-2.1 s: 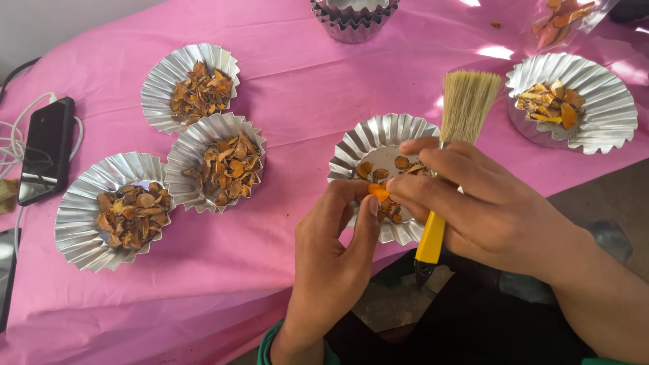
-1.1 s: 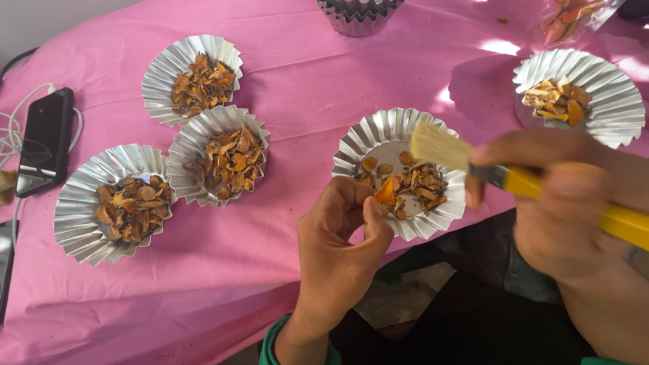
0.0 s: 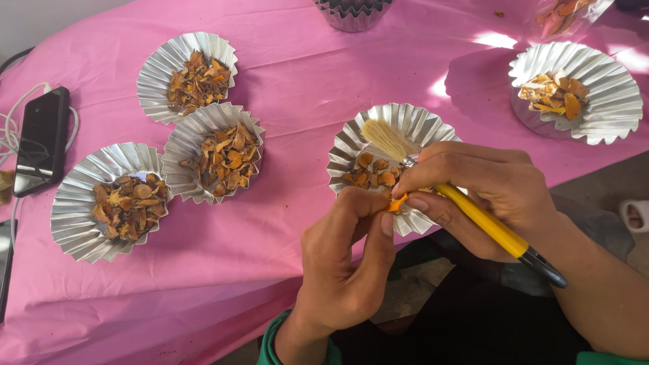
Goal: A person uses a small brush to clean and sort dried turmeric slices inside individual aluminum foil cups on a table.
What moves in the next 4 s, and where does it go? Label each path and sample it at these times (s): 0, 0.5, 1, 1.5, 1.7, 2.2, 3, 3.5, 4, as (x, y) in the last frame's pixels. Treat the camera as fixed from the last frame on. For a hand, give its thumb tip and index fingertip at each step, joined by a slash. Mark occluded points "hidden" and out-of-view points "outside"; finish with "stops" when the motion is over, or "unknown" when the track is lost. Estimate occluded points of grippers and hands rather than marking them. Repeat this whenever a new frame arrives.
yellow-handled brush: (456, 198) (526, 179) outside (419, 147) (407, 162) (406, 159) (410, 140) (411, 142) (437, 165)
bright orange turmeric slice: (396, 203) (386, 189) (592, 72) hidden hidden hidden hidden hidden hidden
left hand: (385, 218)/(390, 219) (375, 208)/(379, 211) (347, 184)/(340, 169) (360, 182)/(349, 161) (369, 180)/(363, 167) (385, 185)/(385, 180) (369, 177)/(368, 169) (373, 181)/(374, 180) (388, 189)/(387, 200)
right hand: (415, 199)/(402, 186) (479, 186)/(449, 153) (610, 48)/(614, 54) (443, 172)/(391, 172) (431, 167)/(380, 164) (411, 184)/(392, 172) (414, 168)/(375, 157) (408, 165)/(391, 169) (411, 191)/(395, 172)

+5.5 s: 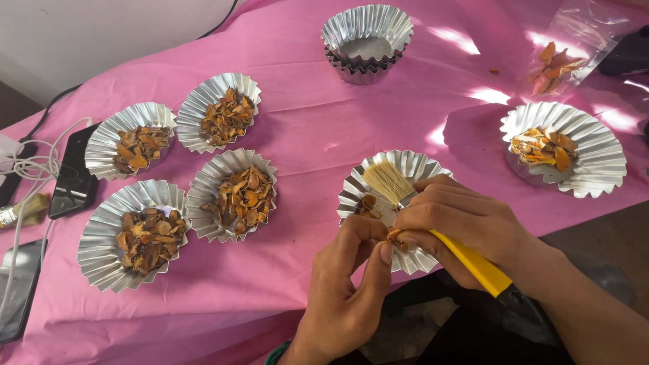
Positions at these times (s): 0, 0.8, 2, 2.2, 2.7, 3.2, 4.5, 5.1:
yellow-handled brush: (453, 246) (454, 230) (411, 58) (409, 47) (222, 108) (72, 167) (455, 192) (403, 201)
stack of empty foil cups: (366, 43) (366, 43) (367, 44) (364, 36) (156, 95) outside hidden hidden
left hand: (385, 245)/(387, 248) (387, 240)/(391, 245) (325, 238)/(324, 224) (319, 245)/(317, 239) (266, 265)/(264, 255) (298, 232)/(301, 240) (377, 226)/(372, 223) (353, 207)/(353, 209)
right hand: (408, 236)/(399, 232) (416, 217)/(398, 196) (398, 74)/(392, 68) (390, 65)/(393, 68) (192, 120)/(197, 116) (64, 190)/(62, 191) (472, 223)/(452, 232) (395, 231)/(373, 213)

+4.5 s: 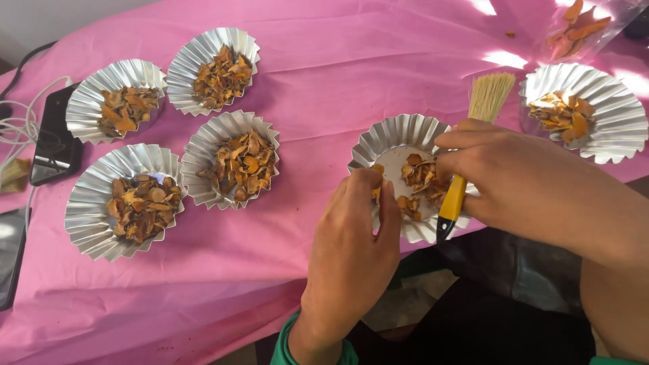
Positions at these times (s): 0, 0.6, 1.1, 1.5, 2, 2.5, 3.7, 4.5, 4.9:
yellow-handled brush: (467, 160) (414, 167) (433, 156) (435, 173) (503, 179) (520, 193) (527, 205) (621, 92) (438, 184)
small dried turmeric slice: hidden hidden hidden (394, 183) (372, 177) (366, 173) (384, 176) (567, 101) hidden
left hand: (388, 192)/(382, 189) (362, 173)/(361, 175) (371, 182)/(373, 183) (381, 191)/(391, 180) (366, 180)/(363, 191) (361, 177)/(365, 185) (375, 185)/(382, 199) (371, 184)/(361, 169) (373, 182)/(363, 165)
right hand: (483, 192)/(461, 202) (404, 199)/(382, 180) (419, 185)/(397, 167) (454, 190)/(405, 188) (469, 173)/(436, 161) (468, 181)/(448, 169) (484, 184)/(468, 161) (579, 82)/(568, 92) (415, 200)/(398, 184)

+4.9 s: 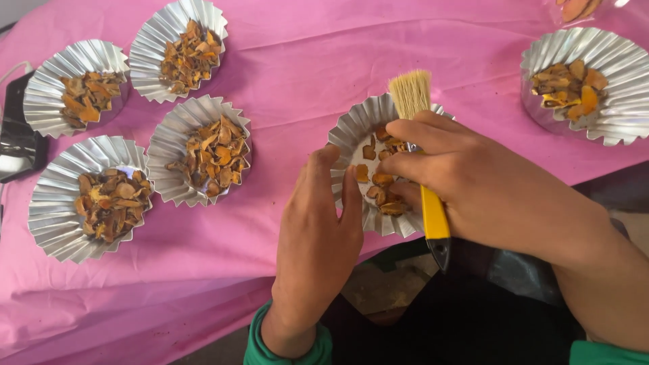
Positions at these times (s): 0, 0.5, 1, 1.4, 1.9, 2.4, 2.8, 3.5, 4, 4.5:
yellow-handled brush: (427, 174) (459, 170) (485, 214) (510, 177) (470, 195) (530, 235) (474, 203) outside (432, 200) (453, 198)
round orange turmeric slice: hidden (381, 176) (355, 167) (370, 174) (393, 194) (370, 174) (373, 179) hidden hidden hidden
left hand: (354, 175)/(344, 154) (375, 194)/(378, 189) (353, 186)/(355, 199) (362, 193)/(356, 213) (378, 208)/(384, 208) (359, 194)/(361, 199) (359, 194)/(362, 201) (347, 174)/(332, 153) (359, 177)/(352, 169) (381, 193)/(381, 207)
right hand: (401, 193)/(383, 175) (401, 180)/(388, 166) (462, 209)/(417, 180) (443, 159)/(450, 164) (414, 197)/(402, 174) (497, 221)/(454, 197) (418, 187)/(403, 165) (621, 22)/(614, 41) (395, 213)/(372, 201) (392, 191)/(392, 174)

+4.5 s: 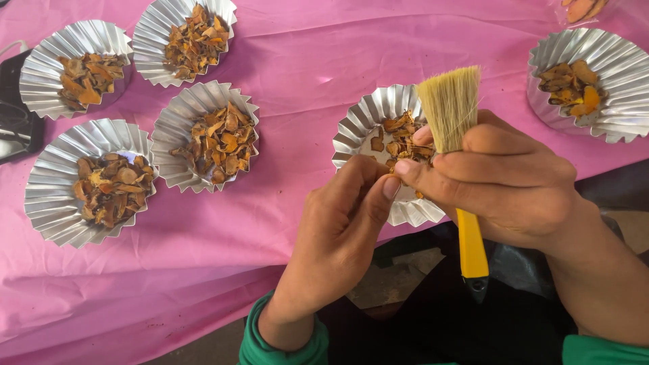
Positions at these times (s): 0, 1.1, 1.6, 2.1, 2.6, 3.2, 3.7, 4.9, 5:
yellow-handled brush: (463, 188) (537, 208) (507, 203) (525, 203) (496, 204) (608, 102) (430, 187) (503, 216) (524, 200)
small dried turmeric slice: (396, 172) (376, 174) (412, 194) (386, 173) (412, 184) hidden hidden hidden hidden
left hand: (391, 181)/(389, 196) (366, 183)/(363, 206) (395, 206)/(400, 210) (381, 189)/(377, 200) (401, 202)/(396, 213) (355, 167)/(340, 156) (355, 170)/(352, 156) (355, 180)/(347, 197) (353, 179)/(345, 195)
right hand: (401, 180)/(403, 162) (455, 185)/(452, 194) (431, 201)/(422, 184) (462, 190)/(461, 192) (426, 199)/(418, 172) (580, 69)/(542, 51) (386, 194)/(387, 186) (455, 188)/(436, 183) (501, 190)/(457, 181)

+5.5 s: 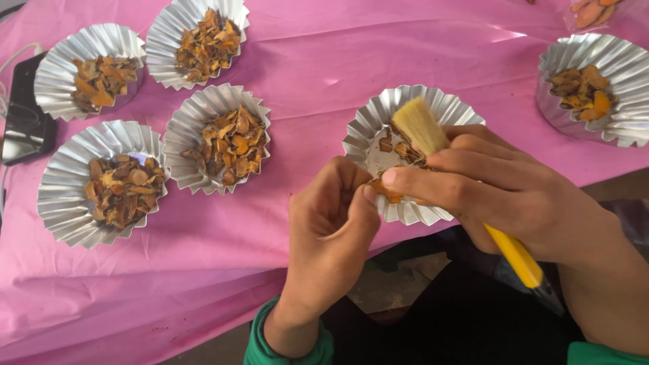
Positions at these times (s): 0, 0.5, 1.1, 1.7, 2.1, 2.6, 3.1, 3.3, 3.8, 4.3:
yellow-handled brush: (479, 208) (514, 200) (563, 202) (531, 198) (481, 187) (440, 178) (469, 187) (470, 194) (500, 221) (510, 231)
orange-brown turmeric slice: (383, 187) (418, 179) (393, 166) (439, 171) hidden hidden hidden hidden hidden hidden
yellow-orange turmeric slice: hidden hidden hidden hidden (407, 172) (406, 166) (405, 160) (406, 165) (384, 172) (391, 169)
left hand: (375, 184)/(364, 211) (409, 204)/(411, 204) (387, 183)/(386, 192) (415, 196)/(417, 194) (373, 166)/(358, 149) (369, 176)/(367, 150) (398, 181)/(389, 204) (391, 179)/(384, 208) (375, 176)/(367, 204) (385, 173)/(381, 200)
right hand: (430, 199)/(396, 177) (440, 181)/(423, 167) (479, 198)/(501, 205) (465, 169)/(461, 163) unknown

